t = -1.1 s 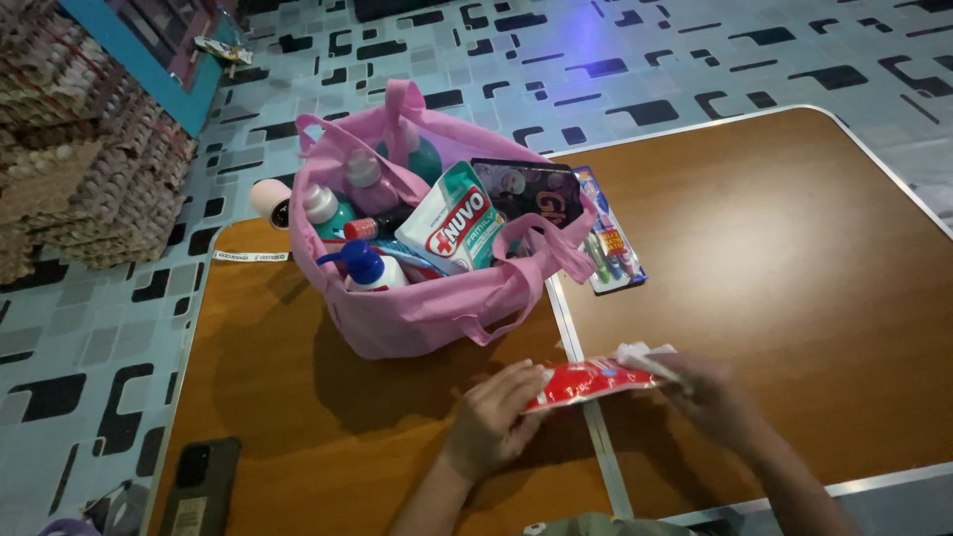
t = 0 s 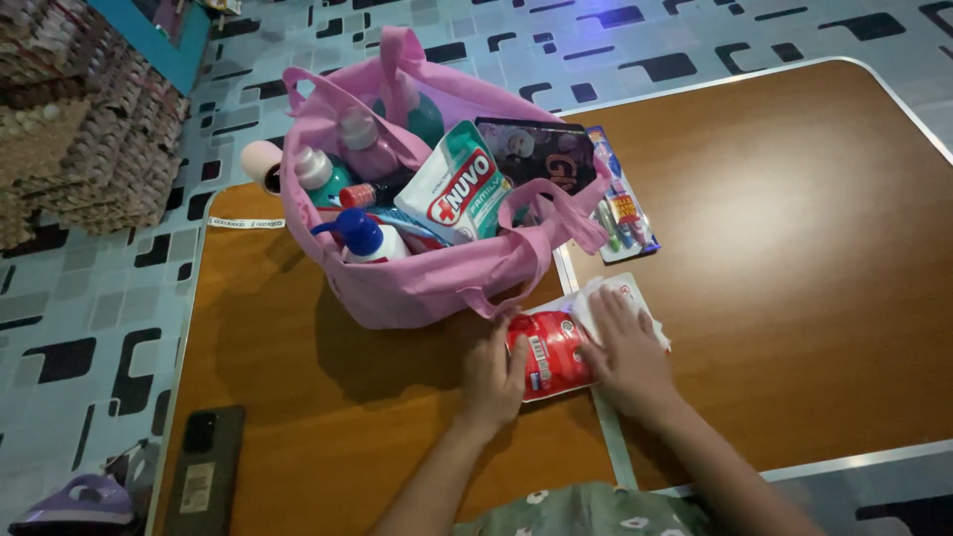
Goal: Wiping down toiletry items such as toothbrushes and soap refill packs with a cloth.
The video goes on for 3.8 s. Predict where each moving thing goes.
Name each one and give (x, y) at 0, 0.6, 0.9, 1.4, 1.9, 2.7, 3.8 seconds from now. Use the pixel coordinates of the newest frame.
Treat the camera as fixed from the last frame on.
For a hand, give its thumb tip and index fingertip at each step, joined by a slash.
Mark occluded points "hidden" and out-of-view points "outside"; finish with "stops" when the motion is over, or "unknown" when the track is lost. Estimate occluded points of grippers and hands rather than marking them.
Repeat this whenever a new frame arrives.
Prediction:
white wiping cloth: (614, 305) (611, 303) (577, 309) (628, 301) (576, 319) (597, 303) (572, 314)
right hand: (596, 343)/(598, 293) (572, 357)/(584, 294) (541, 371)/(570, 299) (577, 354)/(600, 291) (542, 398)/(554, 320) (561, 372)/(574, 304) (533, 382)/(557, 306)

